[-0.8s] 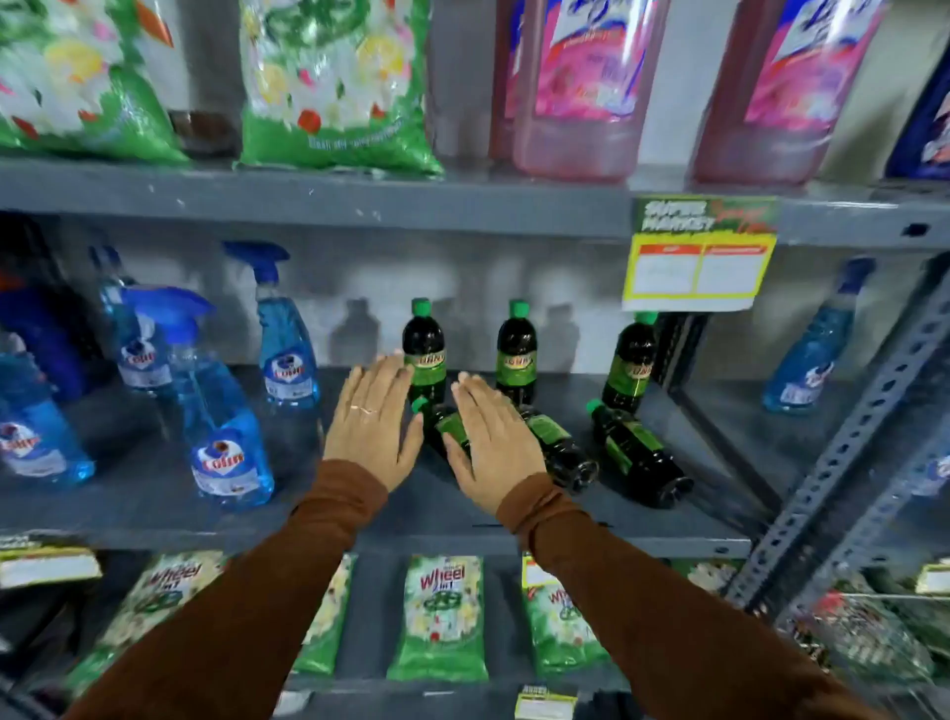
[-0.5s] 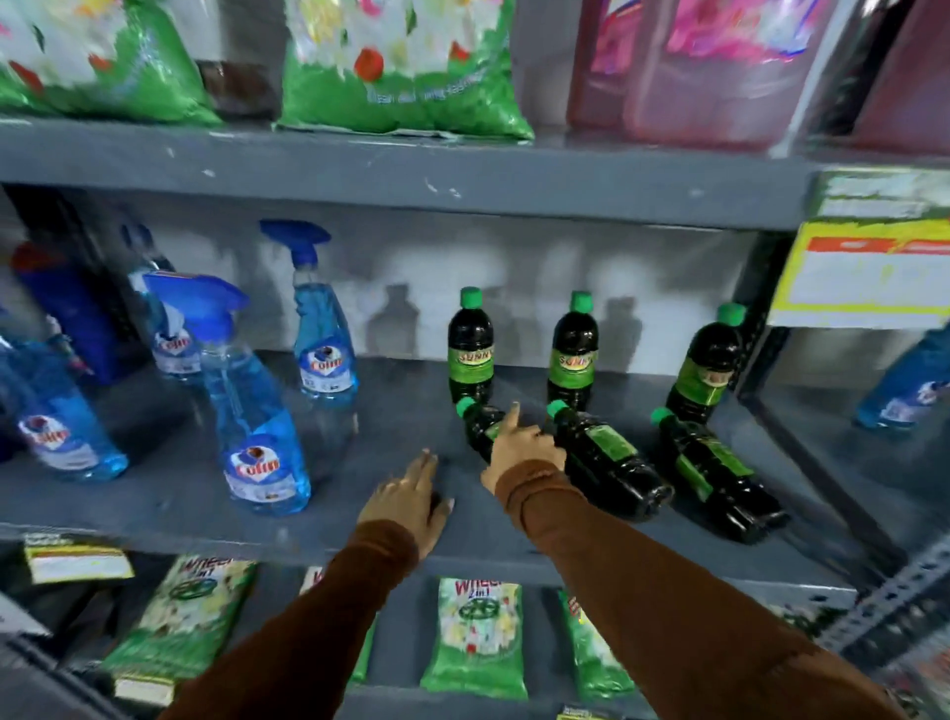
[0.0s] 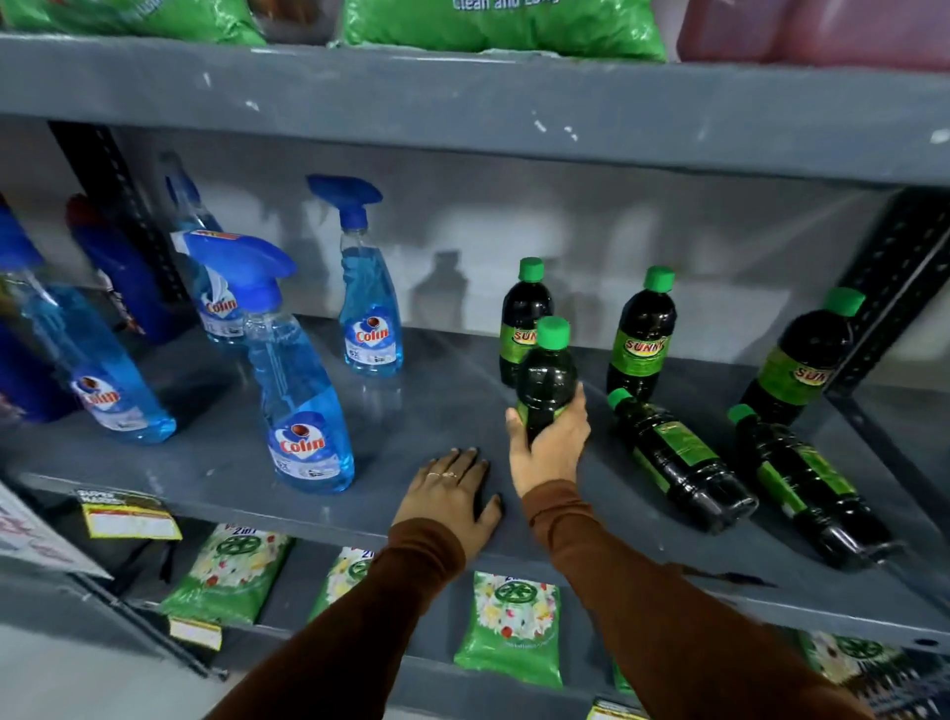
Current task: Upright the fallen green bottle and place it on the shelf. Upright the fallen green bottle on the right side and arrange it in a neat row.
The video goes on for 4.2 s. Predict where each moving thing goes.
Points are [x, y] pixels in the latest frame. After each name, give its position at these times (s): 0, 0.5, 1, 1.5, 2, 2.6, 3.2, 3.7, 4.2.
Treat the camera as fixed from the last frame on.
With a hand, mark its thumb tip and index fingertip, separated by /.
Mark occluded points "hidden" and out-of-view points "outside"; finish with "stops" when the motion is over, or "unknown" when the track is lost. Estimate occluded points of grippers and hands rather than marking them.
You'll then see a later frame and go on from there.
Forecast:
dark bottle with green cap and label: [545, 383] [552, 377] [547, 379] [543, 444] [535, 466] stops
dark bottle with green cap and label: [683, 460] [683, 460] [683, 460] [683, 460] [683, 460] [698, 430] [699, 434] [695, 431] [694, 485]
left hand: [498, 497]/[483, 448] [498, 494]/[481, 451] [499, 493]/[483, 452] [510, 580]/[479, 470] [518, 581]/[479, 471] [520, 576]/[478, 469] [517, 580]/[478, 469] [516, 577]/[479, 467] [521, 578]/[471, 476]
right hand: [509, 412]/[572, 386] [506, 406]/[595, 380] [505, 409]/[571, 389] [523, 490]/[554, 439] [580, 513]/[599, 422] [645, 472]/[705, 448] [645, 471]/[761, 462] [643, 463]/[738, 458] [672, 545]/[719, 491]

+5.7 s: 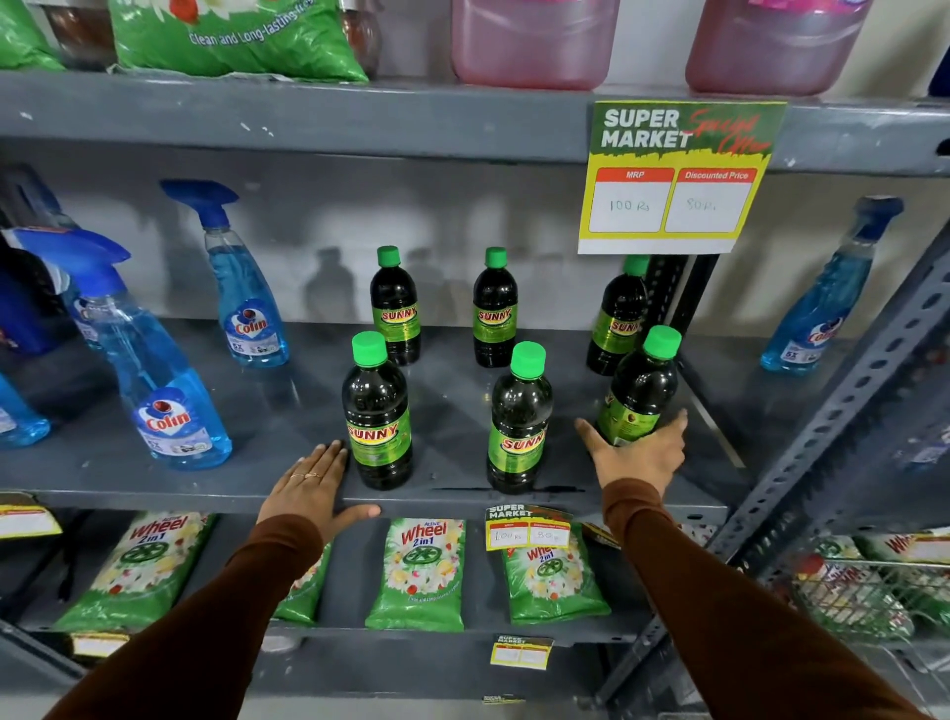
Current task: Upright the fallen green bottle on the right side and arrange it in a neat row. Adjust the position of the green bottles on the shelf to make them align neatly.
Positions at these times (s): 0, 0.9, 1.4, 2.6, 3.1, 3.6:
dark bottle with green cap and label: [640, 392] [646, 399] [678, 432] stops
left hand: [378, 507]/[342, 439] [380, 500]/[343, 438] [373, 488]/[344, 445] [454, 436]/[488, 443] [448, 429]/[491, 433] [569, 435]/[589, 441]
right hand: [584, 428]/[674, 416] [600, 438]/[676, 418] [601, 477]/[659, 476] [613, 446]/[599, 440] [569, 431]/[531, 435] [719, 427]/[689, 437]

